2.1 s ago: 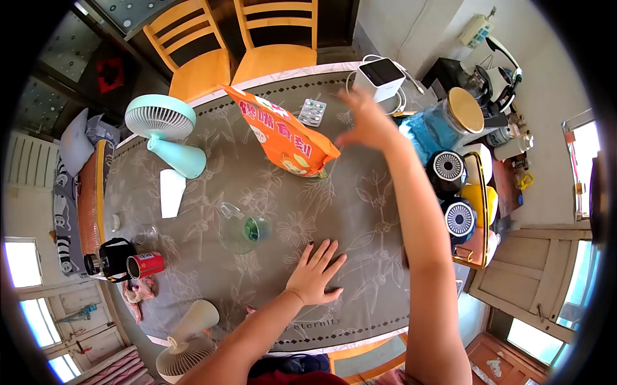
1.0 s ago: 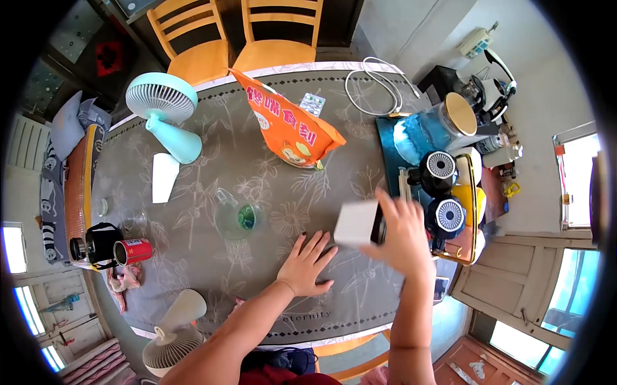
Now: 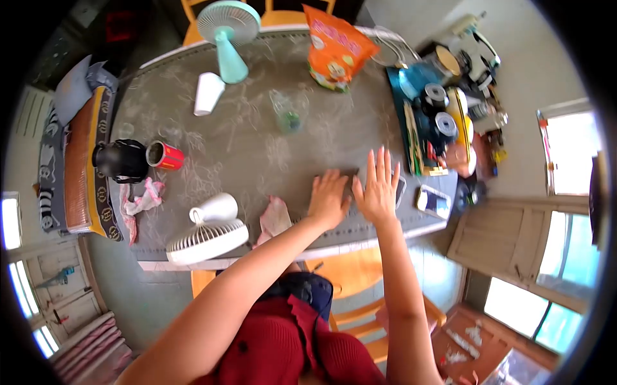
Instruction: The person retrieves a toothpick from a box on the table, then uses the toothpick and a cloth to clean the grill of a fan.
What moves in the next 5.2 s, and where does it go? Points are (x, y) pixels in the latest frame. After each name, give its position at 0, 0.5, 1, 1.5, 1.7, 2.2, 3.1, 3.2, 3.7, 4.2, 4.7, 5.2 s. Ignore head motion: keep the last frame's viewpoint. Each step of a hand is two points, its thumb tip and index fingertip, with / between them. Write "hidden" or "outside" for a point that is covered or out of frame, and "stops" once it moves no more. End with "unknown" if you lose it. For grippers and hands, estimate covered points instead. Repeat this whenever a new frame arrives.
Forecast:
white box with black lid: (382, 191) (382, 191) (382, 191) (382, 191) (369, 191) (371, 191) (398, 194) (394, 191) (382, 206) (377, 208) (374, 206) (372, 205)
left hand: (351, 198)/(348, 176) (331, 252)/(333, 210) (330, 254)/(333, 210) unknown
right hand: (357, 177)/(374, 149) (350, 180)/(371, 155) (375, 163)/(407, 141) (382, 182)/(387, 178) (377, 174)/(382, 173) (381, 187)/(381, 182) (384, 205)/(412, 182) (380, 202)/(407, 174) (367, 220)/(398, 207) (373, 232)/(399, 198) (384, 227)/(385, 200) (384, 215)/(380, 199)

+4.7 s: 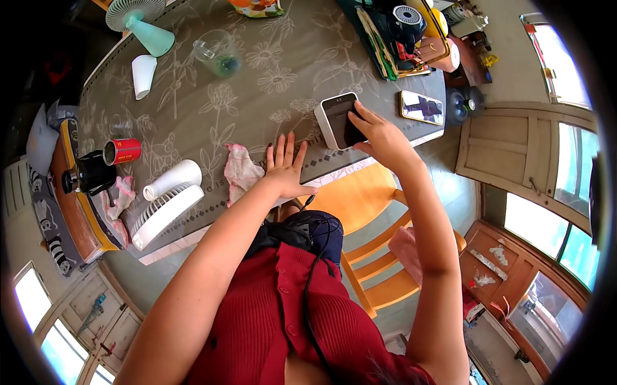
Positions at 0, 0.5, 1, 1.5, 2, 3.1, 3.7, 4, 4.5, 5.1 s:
wooden toothpick: hidden hidden hidden hidden hidden hidden (332, 106) (327, 100) (287, 155) (233, 229)
whitish cloth with pink edging: (242, 171) (242, 171) (242, 171) (242, 171) (242, 171) (242, 171) (242, 171) (242, 171) (242, 171) (228, 233)
right hand: (362, 145)/(352, 112) (356, 130)/(346, 112) (355, 140)/(342, 123) (348, 146)/(322, 93) (339, 142)/(337, 88) (373, 105)/(404, 84) (344, 104)/(340, 98) (346, 102)/(347, 97) (282, 169)/(284, 156) (227, 251)/(228, 250)

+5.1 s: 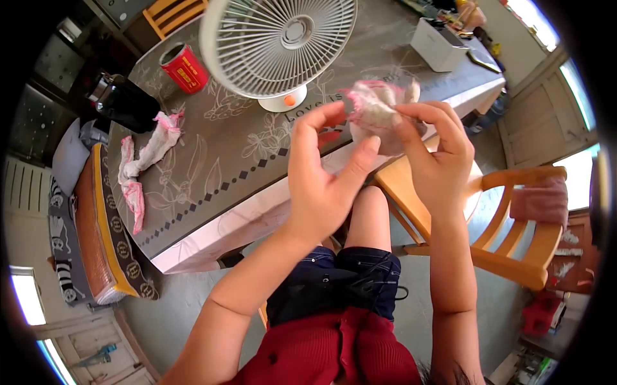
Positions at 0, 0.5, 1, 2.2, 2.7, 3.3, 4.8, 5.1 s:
wooden toothpick: (407, 72) (355, 164) hidden (292, 68) (281, 58) (319, 79) hidden (293, 78)
whitish cloth with pink edging: (381, 116) (284, 209) (273, 194) (300, 130) (292, 125) (297, 126) (298, 132) (295, 131)
white desk fan: (284, 38) (284, 38) (284, 38) (284, 38) (278, 25) (283, 34) (274, 25) (274, 25)
left hand: (368, 136)/(341, 108) (270, 164)/(280, 150) (263, 137)/(261, 115) (261, 87)/(255, 71) (245, 63)/(190, 16) (263, 82)/(200, 41) (264, 105)/(210, 63) (261, 91)/(248, 86)
right hand: (400, 120)/(404, 109) (336, 195)/(336, 180) (341, 166)/(333, 112) (303, 78)/(303, 73) (290, 72)/(292, 64) (302, 72)/(302, 63) (302, 75)/(295, 75) (302, 82)/(300, 75)

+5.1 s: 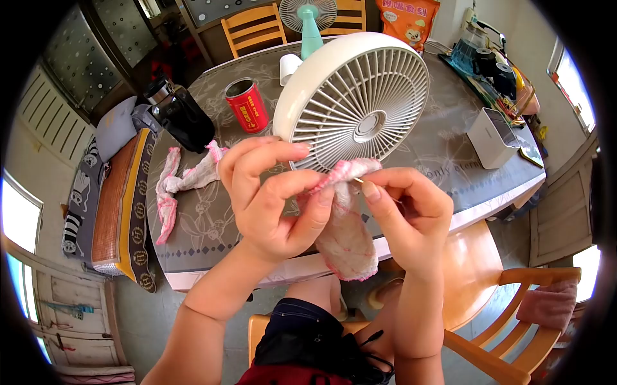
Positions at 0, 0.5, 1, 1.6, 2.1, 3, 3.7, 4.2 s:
wooden toothpick: (361, 181) (347, 179) hidden hidden hidden hidden hidden hidden
whitish cloth with pink edging: (345, 221) (349, 223) (349, 241) (348, 216) (353, 210) (352, 212) (360, 209) (365, 209)
left hand: (326, 183)/(316, 178) (325, 186)/(314, 182) (347, 206)/(340, 209) (308, 167)/(273, 123) (317, 157)/(266, 95) (329, 160)/(271, 99) (331, 169)/(272, 102) (335, 174)/(284, 109)
right hand: (368, 188)/(368, 179) (359, 194)/(361, 178) (345, 218)/(333, 176) (359, 176)/(361, 161) (363, 159)/(361, 143) (362, 168)/(361, 150) (374, 157)/(378, 144) (386, 160)/(386, 153)

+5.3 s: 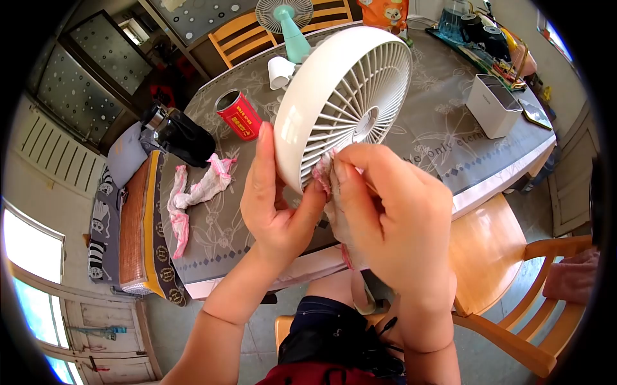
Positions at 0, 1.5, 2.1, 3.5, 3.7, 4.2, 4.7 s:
wooden toothpick: (369, 188) hidden (380, 143) (353, 156) (340, 114) (332, 111) (369, 140)
whitish cloth with pink edging: (337, 212) (351, 200) (348, 187) (324, 203) (319, 199) (325, 194) (326, 198)
white desk fan: (344, 106) (331, 102) (323, 100) (325, 94) stops
left hand: (318, 175)/(259, 120) (301, 166)/(241, 115) (280, 161)/(236, 109) (291, 168)/(266, 147) (279, 143)/(270, 124) (278, 141)/(274, 125) (284, 150)/(278, 134)
right hand: (344, 169)/(347, 166) (350, 145)/(358, 137) (344, 126)/(352, 118) (366, 133)/(370, 105) (355, 121)/(358, 117) (342, 115)/(347, 112) (342, 112)/(343, 110)

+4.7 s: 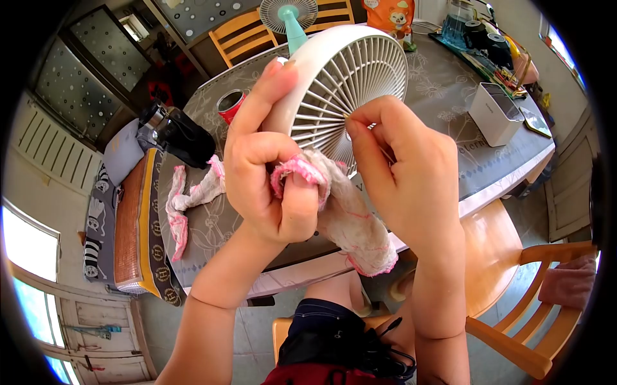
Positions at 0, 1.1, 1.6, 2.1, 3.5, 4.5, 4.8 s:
wooden toothpick: (384, 152) (387, 137) (351, 121) (346, 121) (334, 159) (373, 114) (356, 121)
left hand: (301, 161)/(294, 144) (293, 156)/(288, 139) (296, 157)/(292, 144) (295, 158)/(289, 143) (303, 146)/(294, 125) (291, 146)/(293, 125) (296, 150)/(295, 127)
right hand: (358, 123)/(360, 121) (361, 127)/(368, 126) (358, 130)/(365, 128) (354, 129)/(361, 126) (341, 168)/(356, 159) (390, 129)/(385, 113) (369, 135)/(373, 128)

